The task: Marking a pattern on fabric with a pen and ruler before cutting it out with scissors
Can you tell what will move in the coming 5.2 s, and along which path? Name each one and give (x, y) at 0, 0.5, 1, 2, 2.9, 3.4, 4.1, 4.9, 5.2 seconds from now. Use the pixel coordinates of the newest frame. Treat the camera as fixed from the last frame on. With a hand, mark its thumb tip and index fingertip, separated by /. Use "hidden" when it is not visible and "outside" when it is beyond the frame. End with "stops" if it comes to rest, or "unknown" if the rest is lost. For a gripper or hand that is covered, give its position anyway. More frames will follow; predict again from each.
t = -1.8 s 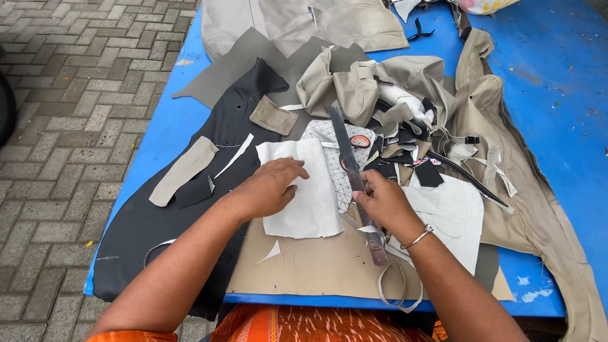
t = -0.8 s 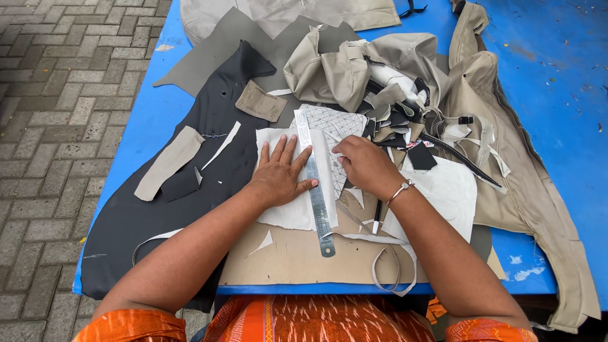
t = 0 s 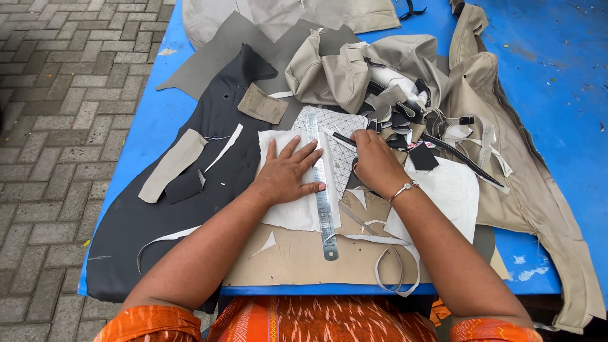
steel ruler: (321, 186) (323, 185) (325, 185) (327, 186) (326, 185) (327, 184) (327, 184) (323, 178) (329, 167)
black pen with white end: (348, 141) (357, 132) (380, 116) (347, 141) (343, 141) (344, 151) (354, 197) (335, 213) (362, 201)
left hand: (327, 184)/(321, 150) (328, 186)/(323, 150) (331, 185)/(324, 149) (332, 187)/(324, 148) (333, 195)/(324, 148) (332, 195)/(324, 148) (333, 193)/(323, 148) (326, 168)/(310, 128) (284, 166)/(268, 129)
right hand: (359, 154)/(354, 140) (358, 139)/(367, 130) (371, 112)/(362, 114) (341, 140)/(341, 136) (337, 139)/(337, 136) (336, 153)/(337, 149) (345, 199)/(345, 192) (317, 223)/(327, 204) (356, 218)/(359, 190)

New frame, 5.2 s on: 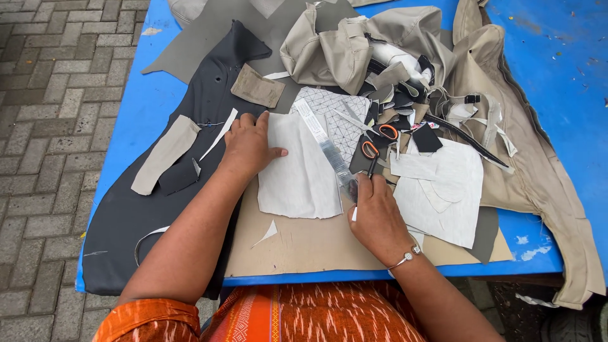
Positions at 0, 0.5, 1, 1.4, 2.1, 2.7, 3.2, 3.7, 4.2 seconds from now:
white rectangular fabric piece: (296, 165) (271, 169) (274, 160) stops
steel ruler: (330, 152) (358, 128) (325, 152) (313, 164) (322, 165) stops
black pen with white end: (365, 187) (401, 160) (357, 172) (357, 139) (350, 132) (342, 134) (338, 130) (337, 133) (344, 154)
left hand: (282, 153)/(264, 114) (276, 132)/(278, 95) (313, 121)/(289, 90) (329, 178)/(311, 139) (335, 187)/(317, 137) stops
right hand: (359, 204)/(361, 175) (392, 167)/(393, 139) (349, 185)/(347, 158) (349, 132)/(340, 128) (341, 129)/(339, 124) (336, 131)/(334, 126) (334, 128)/(329, 122) (331, 130)/(327, 124) (337, 153)/(332, 149)

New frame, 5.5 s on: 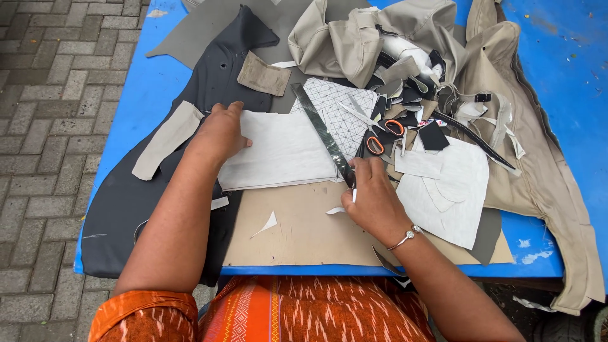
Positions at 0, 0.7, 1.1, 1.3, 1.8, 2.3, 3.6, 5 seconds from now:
white rectangular fabric piece: (277, 149) (303, 154) (296, 156) (299, 155) (303, 143) stops
steel ruler: (328, 141) (337, 120) (322, 150) (325, 160) (322, 155) (326, 156) stops
black pen with white end: (359, 168) (381, 155) (343, 175) (353, 159) (362, 115) (364, 111) (355, 115) (344, 118)
left hand: (247, 145)/(239, 107) (308, 133)/(288, 96) (318, 140)/(303, 108) (330, 159)/(312, 120) (327, 152)/(320, 111) (331, 155)/(322, 118) (334, 156)/(324, 117) (335, 157)/(324, 118)
right hand: (353, 191)/(353, 161) (370, 175)/(374, 144) (338, 195)/(337, 167) (341, 178)/(344, 149) (365, 108)/(352, 101) (360, 106)/(355, 98) (352, 114)/(352, 107) (339, 119)/(340, 109)

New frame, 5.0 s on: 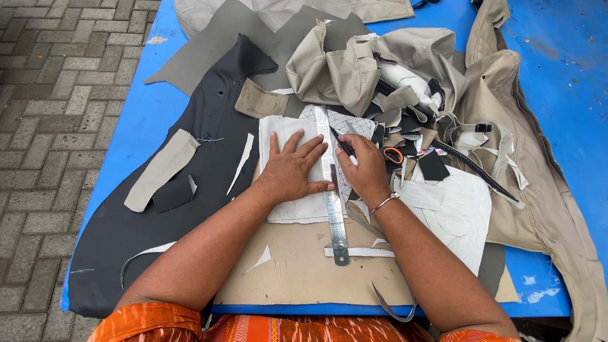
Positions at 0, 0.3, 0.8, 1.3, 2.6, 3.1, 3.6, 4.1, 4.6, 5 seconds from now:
white rectangular fabric piece: (300, 170) (300, 169) (300, 169) (300, 169) (266, 175) (275, 178) stops
steel ruler: (331, 184) (331, 184) (331, 185) (331, 185) (333, 117) (314, 178) (317, 185) stops
black pen with white end: (344, 146) (347, 162) (360, 213) (373, 220) (386, 146) (336, 185) (366, 165) (349, 161) (337, 156) (337, 149)
left hand: (335, 186)/(324, 145) (334, 186)/(325, 144) (336, 185)/(325, 145) (337, 185)/(326, 145) (275, 136)/(293, 113) (314, 177)/(303, 146) (322, 194)/(308, 148) stops
right hand: (339, 148)/(340, 137) (343, 164)/(341, 153) (356, 214)/(351, 203) (365, 219)/(361, 206) (369, 177)/(370, 141) (326, 220)/(325, 187) (360, 165)/(352, 155) (346, 163)/(339, 149) (335, 161)/(332, 145) (335, 152)/(330, 140)

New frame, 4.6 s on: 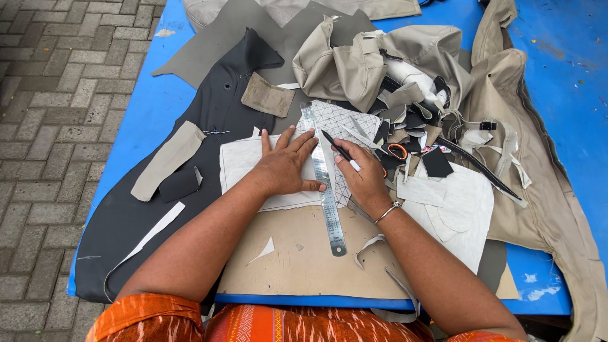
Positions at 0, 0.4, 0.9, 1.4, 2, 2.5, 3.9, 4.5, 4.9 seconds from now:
white rectangular fabric piece: (278, 173) (279, 174) (278, 174) (278, 174) (278, 174) (279, 174) (299, 151) (281, 100) (280, 99)
steel ruler: (323, 178) (323, 179) (321, 178) (321, 178) (322, 179) (304, 205) stops
black pen with white end: (341, 150) (341, 143) (339, 144) (341, 157) (353, 198) (364, 174) hidden (315, 174) (315, 174)
orange and black scissors: (378, 148) (378, 148) (378, 148) (378, 148) (378, 148) (378, 148) (366, 154) (350, 174) (353, 174)
left hand: (330, 188)/(315, 140) (329, 189)/(316, 140) (328, 189)/(315, 140) (328, 189)/(315, 140) (330, 188)/(316, 141) (319, 162)/(304, 128) (280, 152)/(291, 128) (266, 116)/(250, 83) (267, 117)/(249, 82)
right hand: (340, 155)/(336, 140) (340, 146)/(335, 134) (340, 145)/(335, 136) (338, 157)/(332, 149) (351, 200)/(344, 191) (365, 180)/(357, 163) (367, 168)/(357, 152) (356, 188)/(340, 179) (355, 191)/(343, 174)

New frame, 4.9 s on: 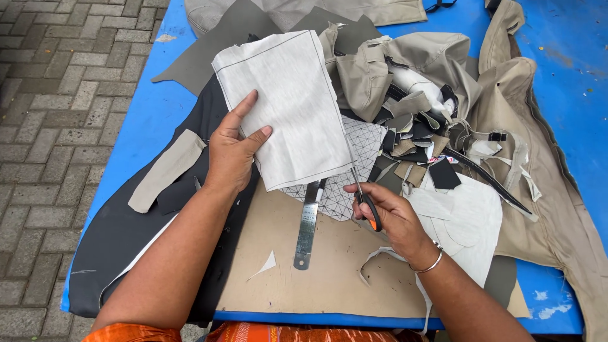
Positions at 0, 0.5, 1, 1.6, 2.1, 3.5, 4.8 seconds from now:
white rectangular fabric piece: (284, 109) (284, 109) (284, 109) (287, 112) (297, 125) (299, 142) (305, 136)
left hand: (270, 127)/(252, 91) (271, 128)/(252, 91) (270, 128)/(251, 90) (274, 131)/(256, 92) (285, 143)/(269, 99) (286, 149)/(279, 113) (288, 149)/(271, 99)
right hand: (362, 205)/(349, 187) (367, 202)/(353, 183) (363, 205)/(350, 186) (362, 205)/(351, 190) (361, 197)/(349, 188) (351, 197)/(342, 189) (362, 201)/(346, 191)

